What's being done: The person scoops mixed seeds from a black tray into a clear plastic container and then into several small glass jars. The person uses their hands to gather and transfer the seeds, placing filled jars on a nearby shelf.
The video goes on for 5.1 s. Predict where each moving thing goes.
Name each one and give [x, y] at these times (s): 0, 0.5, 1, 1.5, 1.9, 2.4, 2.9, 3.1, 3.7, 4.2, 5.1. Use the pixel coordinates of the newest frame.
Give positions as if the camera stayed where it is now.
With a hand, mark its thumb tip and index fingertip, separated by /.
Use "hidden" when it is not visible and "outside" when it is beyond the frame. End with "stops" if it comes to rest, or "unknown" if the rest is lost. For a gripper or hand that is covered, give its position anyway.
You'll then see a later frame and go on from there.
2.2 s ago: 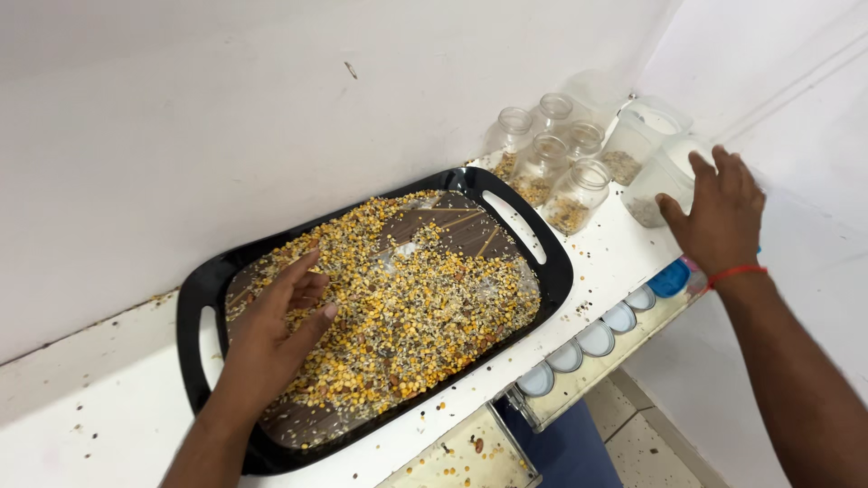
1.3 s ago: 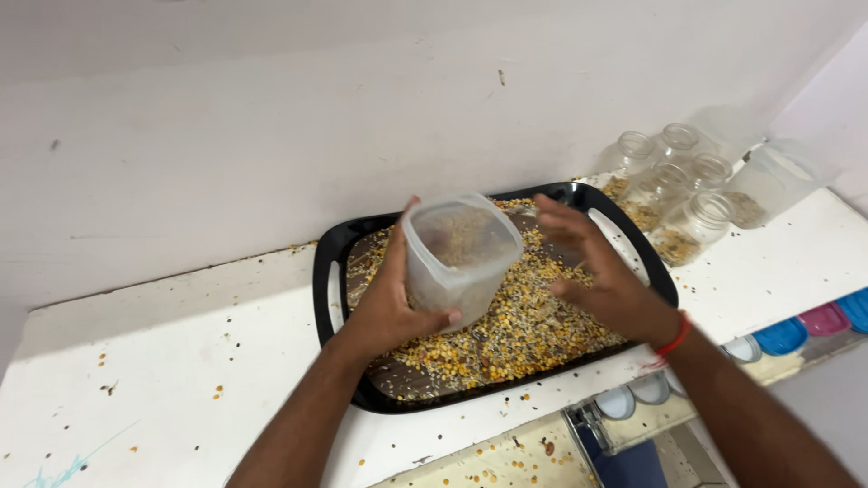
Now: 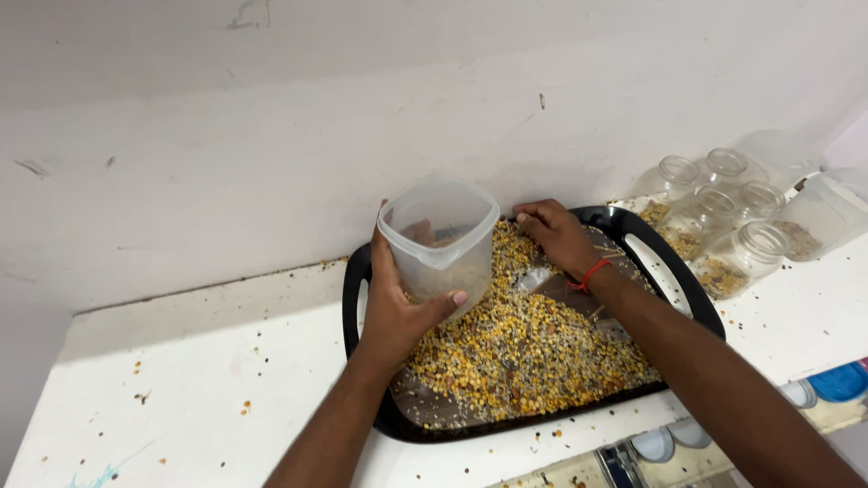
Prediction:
clear plastic container: [439, 248] [445, 247] [446, 248] [446, 251] [445, 248] [442, 247] [446, 248] [454, 251] [488, 274] [486, 276] [476, 262]
left hand: [466, 298]/[390, 210] [470, 297]/[391, 208] [470, 298]/[390, 207] [472, 296]/[392, 207] [471, 295]/[390, 206] [468, 294]/[387, 207] [470, 297]/[394, 212] [478, 303]/[406, 209] [478, 330]/[459, 230] [476, 331]/[464, 235] [476, 316]/[434, 217]
right hand: [517, 223]/[513, 217] [501, 228]/[502, 223] [492, 237]/[497, 240] [490, 242]/[493, 227] [480, 267]/[473, 250] [489, 272]/[481, 248] [492, 350]/[481, 319] [500, 355]/[495, 321] [543, 269]/[555, 292] [513, 252]/[500, 245] [513, 361]/[496, 311]

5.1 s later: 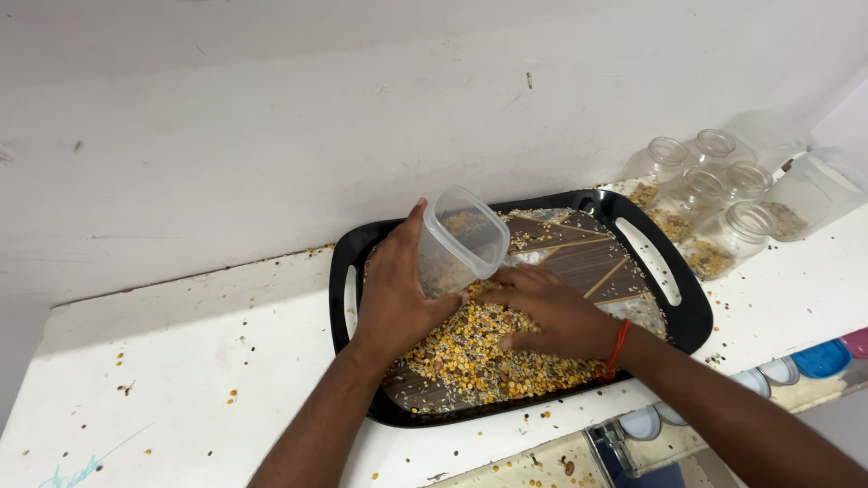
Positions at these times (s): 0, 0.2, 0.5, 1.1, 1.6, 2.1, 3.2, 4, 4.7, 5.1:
clear plastic container: [460, 244] [464, 247] [472, 256] [470, 260] [453, 235] [469, 248] [472, 249] outside [856, 248] [856, 248]
clear plastic container: [810, 195] [810, 195] [810, 195] [810, 195] [810, 195] [810, 195] [810, 195] [810, 195] [820, 192] outside
left hand: [461, 299]/[416, 198] [459, 302]/[425, 202] [466, 312]/[441, 213] [465, 312]/[443, 213] [470, 294]/[402, 193] [470, 309]/[425, 204] [482, 312]/[419, 204] [476, 287]/[451, 213] [465, 284]/[452, 222] [467, 289]/[460, 229]
right hand: [500, 344]/[483, 294] [499, 335]/[505, 314] [525, 266]/[530, 284] [487, 229]/[476, 231] [502, 338]/[483, 278] [491, 299]/[507, 298] [474, 301]/[515, 190] outside [820, 192]/[848, 182] outside

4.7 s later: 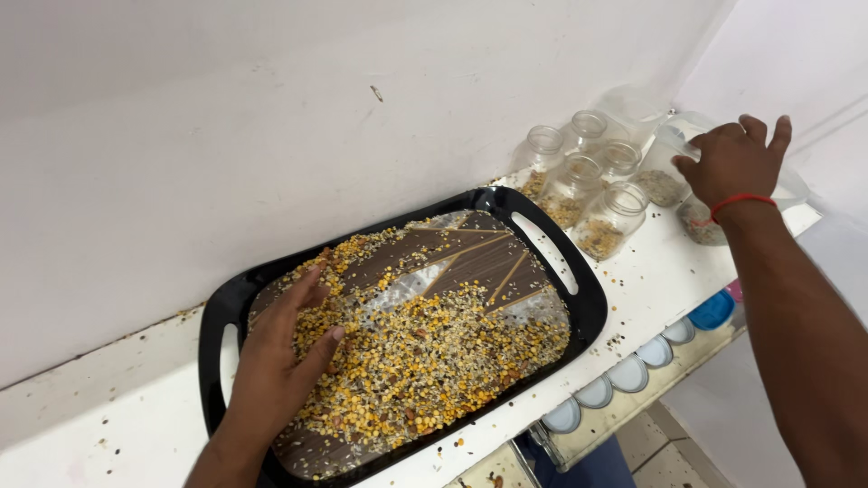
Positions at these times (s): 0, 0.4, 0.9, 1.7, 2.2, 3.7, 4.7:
clear plastic container: [670, 165] [703, 79] [333, 302] [310, 284] [333, 306] stops
left hand: [341, 329]/[313, 265] [345, 333]/[324, 272] [354, 375]/[273, 254] [335, 348]/[240, 248] [342, 362]/[296, 268] [350, 356]/[281, 258] [358, 357]/[282, 256]
right hand: [676, 162]/[696, 150] [705, 121]/[718, 111] [383, 332]/[384, 305] [388, 395]/[394, 372] [409, 244]/[428, 274] [390, 361]/[410, 346] [419, 224]/[411, 244]

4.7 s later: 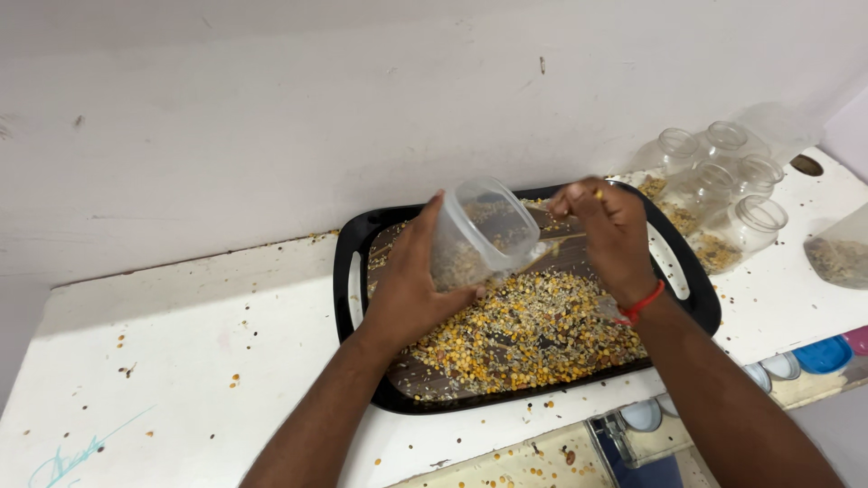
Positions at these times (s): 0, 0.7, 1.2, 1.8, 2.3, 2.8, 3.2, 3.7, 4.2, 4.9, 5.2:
clear plastic container: [483, 237] [573, 239] outside outside [850, 179] [838, 186] stops
small glass jar: [738, 235] [738, 235] [738, 235] [738, 235] [738, 235] [728, 226] [741, 213] [486, 265] [457, 235] [477, 258] [484, 267]
left hand: [482, 298]/[436, 191] [507, 323]/[467, 206] [497, 298]/[473, 207] [488, 289]/[478, 215] [488, 294]/[486, 225] [483, 288]/[482, 226] [477, 283]/[477, 225] [492, 322]/[474, 211] [479, 278]/[429, 185] [481, 303]/[461, 207] [476, 311]/[470, 221]
right hand: [571, 187]/[554, 205] [517, 295]/[558, 176] outside [867, 174]/outside [837, 199]/outside [746, 211]/[761, 173] [725, 217]/[778, 160] [538, 306]/[522, 220] [531, 370]/[499, 304] [504, 288]/[525, 295] [562, 187]/[564, 227]

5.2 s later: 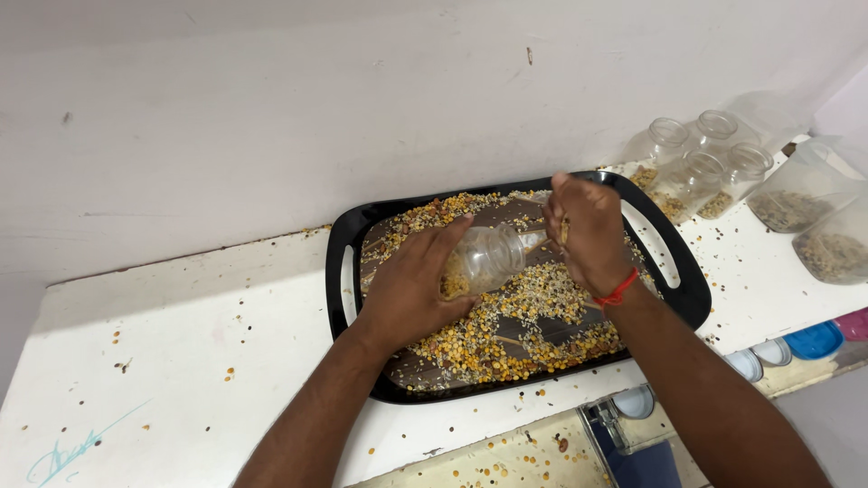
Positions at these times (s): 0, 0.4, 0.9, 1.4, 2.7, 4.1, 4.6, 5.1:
small glass jar: [481, 262] [481, 259] [468, 243] [466, 241] [473, 245] [794, 211] [785, 221] [785, 221]
small glass jar: [734, 182] [734, 182] [734, 182] [734, 182] [734, 182] [734, 182] [759, 156] [572, 208]
left hand: [473, 306]/[466, 215] [477, 307]/[460, 216] [487, 285]/[438, 200] [483, 284]/[435, 200] [489, 293]/[442, 205] [487, 279]/[470, 210] [484, 278]/[476, 221] [501, 292]/[483, 214]
right hand: [558, 180]/[561, 220] [517, 180]/[513, 217] [528, 255]/[533, 248] [507, 365]/[475, 302] [512, 181]/[522, 212] [783, 196]/[831, 174] [785, 155]/[783, 159] [619, 216]/[609, 210]

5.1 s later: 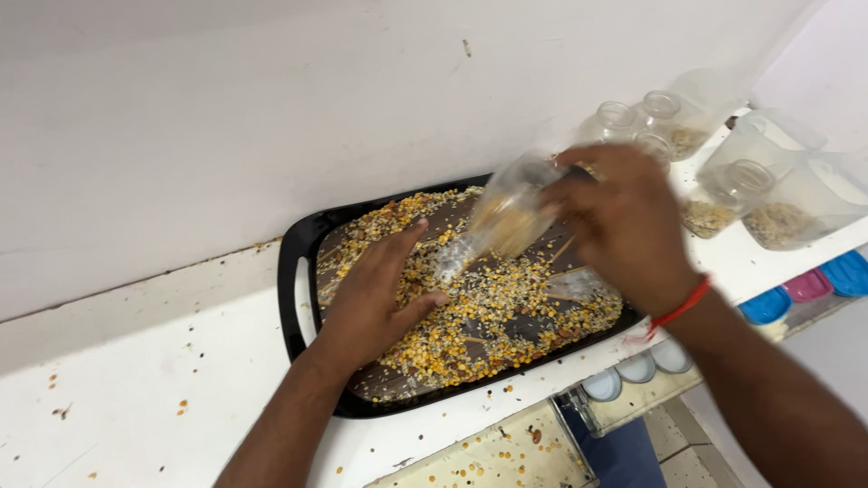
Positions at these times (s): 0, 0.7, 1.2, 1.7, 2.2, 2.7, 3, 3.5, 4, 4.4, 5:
small glass jar: [517, 206] [384, 232] [398, 241] [427, 256] [414, 254] [398, 241] [404, 243] [414, 255] [415, 263] [410, 254] [431, 260]
left hand: [449, 298]/[424, 220] [419, 271]/[346, 188] [425, 284]/[372, 194] [424, 305]/[414, 213] [431, 301]/[395, 207] [428, 282]/[371, 193] [431, 287]/[379, 197] [433, 302]/[401, 207] [432, 306]/[399, 216] [433, 298]/[393, 208] [445, 307]/[413, 213]
right hand: [560, 212]/[549, 207] [482, 357]/[453, 281] [433, 314]/[453, 303] [438, 197]/[447, 213] [450, 191]/[465, 219] [492, 288]/[474, 254] [457, 359]/[439, 318] [457, 295]/[478, 295] [394, 206]/[418, 214] [453, 191]/[475, 226] [441, 271]/[441, 207]

